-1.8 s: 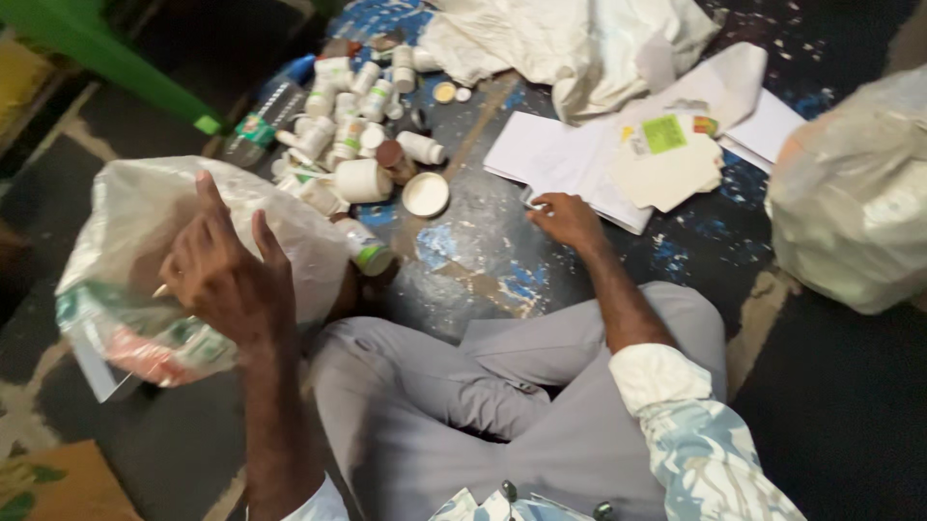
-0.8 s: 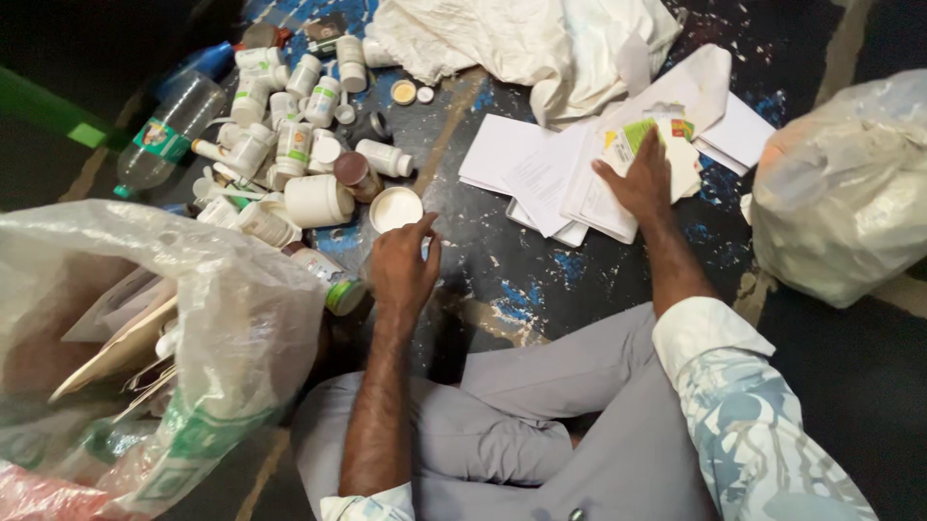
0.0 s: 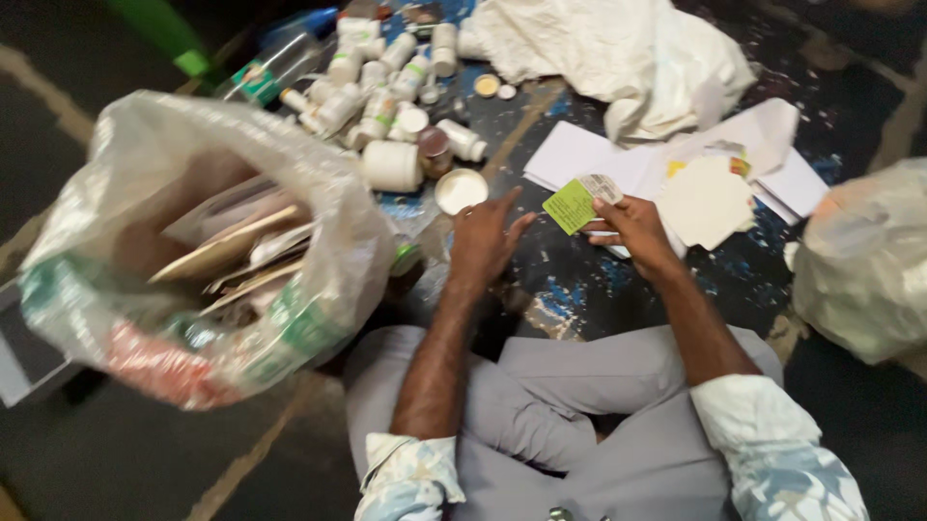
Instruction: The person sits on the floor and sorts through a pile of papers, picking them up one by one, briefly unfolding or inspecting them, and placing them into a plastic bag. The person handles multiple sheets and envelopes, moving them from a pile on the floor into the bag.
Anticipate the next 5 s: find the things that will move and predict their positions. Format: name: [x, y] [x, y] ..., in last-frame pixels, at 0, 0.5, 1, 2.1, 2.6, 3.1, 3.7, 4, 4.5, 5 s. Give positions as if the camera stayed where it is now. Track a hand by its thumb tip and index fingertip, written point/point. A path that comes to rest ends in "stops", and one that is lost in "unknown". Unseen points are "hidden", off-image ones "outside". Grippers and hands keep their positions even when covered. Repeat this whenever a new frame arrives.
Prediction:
small green and white card: [581, 203] [398, 155] hidden hidden hidden hidden hidden hidden hidden hidden
flat beige cardboard piece: [705, 201] [705, 201] [705, 201] [705, 201] [705, 201] [695, 208] [674, 199] [621, 192] [568, 193] [560, 189]
left hand: [528, 218]/[516, 189] [478, 204]/[465, 187] [486, 217]/[476, 203] [507, 226]/[497, 213] [520, 243]/[515, 226] [525, 247]/[522, 229] [537, 244]/[529, 222] [544, 215]/[538, 201] [525, 208]/[520, 202] [523, 206]/[518, 202]
right hand: [601, 204]/[592, 204] [384, 183]/[358, 161] [196, 242]/[237, 233] [495, 210]/[498, 190] [645, 252]/[682, 216] [640, 247]/[700, 203] [721, 198]/[710, 190] [699, 189]/[678, 184] [668, 217]/[667, 197] outside/[864, 473]

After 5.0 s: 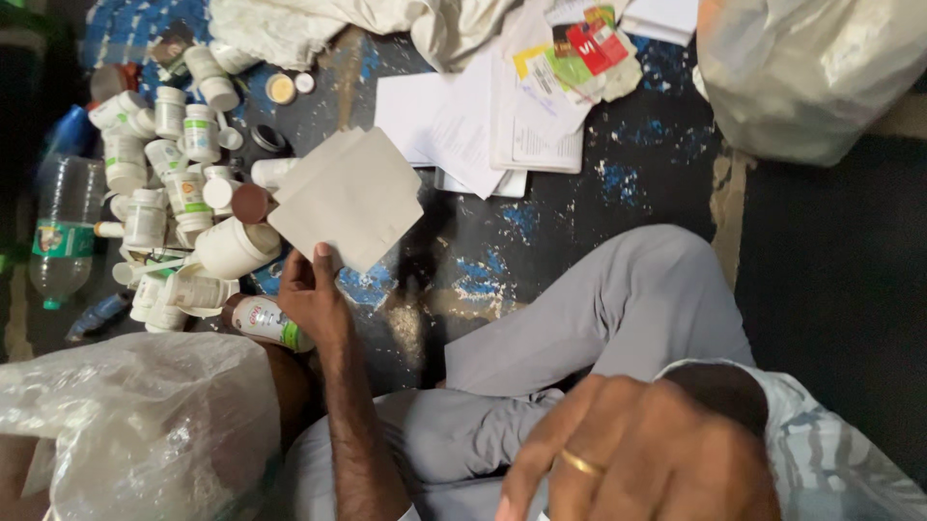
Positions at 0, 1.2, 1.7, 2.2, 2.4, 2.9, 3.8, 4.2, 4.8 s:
flat beige cardboard piece: [348, 198] [362, 207] [350, 199] [359, 221] [371, 175] [314, 192] outside outside outside
left hand: [320, 244]/[321, 236] [325, 252]/[323, 243] [317, 259]/[320, 253] [313, 269]/[309, 253] [278, 284]/[260, 274] outside outside outside outside
right hand: outside [806, 498]/[729, 504] [430, 205]/[452, 117] [421, 203]/[423, 195] [425, 176]/[429, 172] [381, 202]/[389, 198] outside outside outside

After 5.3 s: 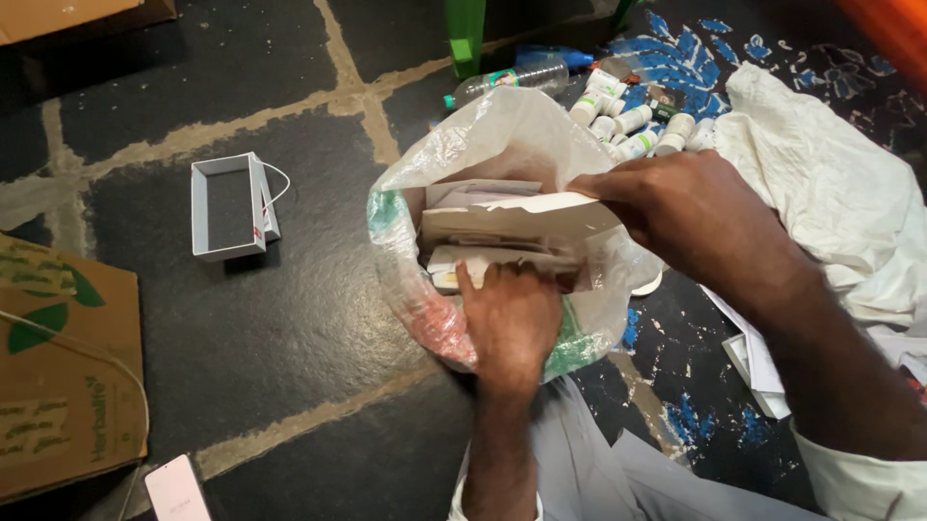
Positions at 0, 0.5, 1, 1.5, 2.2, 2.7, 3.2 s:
flat beige cardboard piece: [543, 216] [494, 261] [485, 254] hidden hidden hidden hidden
left hand: [547, 281]/[530, 281] [535, 283]/[528, 314] [547, 286]/[535, 306] [539, 275]/[525, 274] [634, 310]/[607, 263] [820, 390]/[841, 367] [780, 397]/[787, 358]
right hand: [616, 214]/[572, 186] [561, 250]/[545, 242] [528, 247]/[524, 242] [526, 239]/[525, 236] [817, 428]/[822, 416] [800, 419]/[805, 406] [805, 417]/[812, 405]

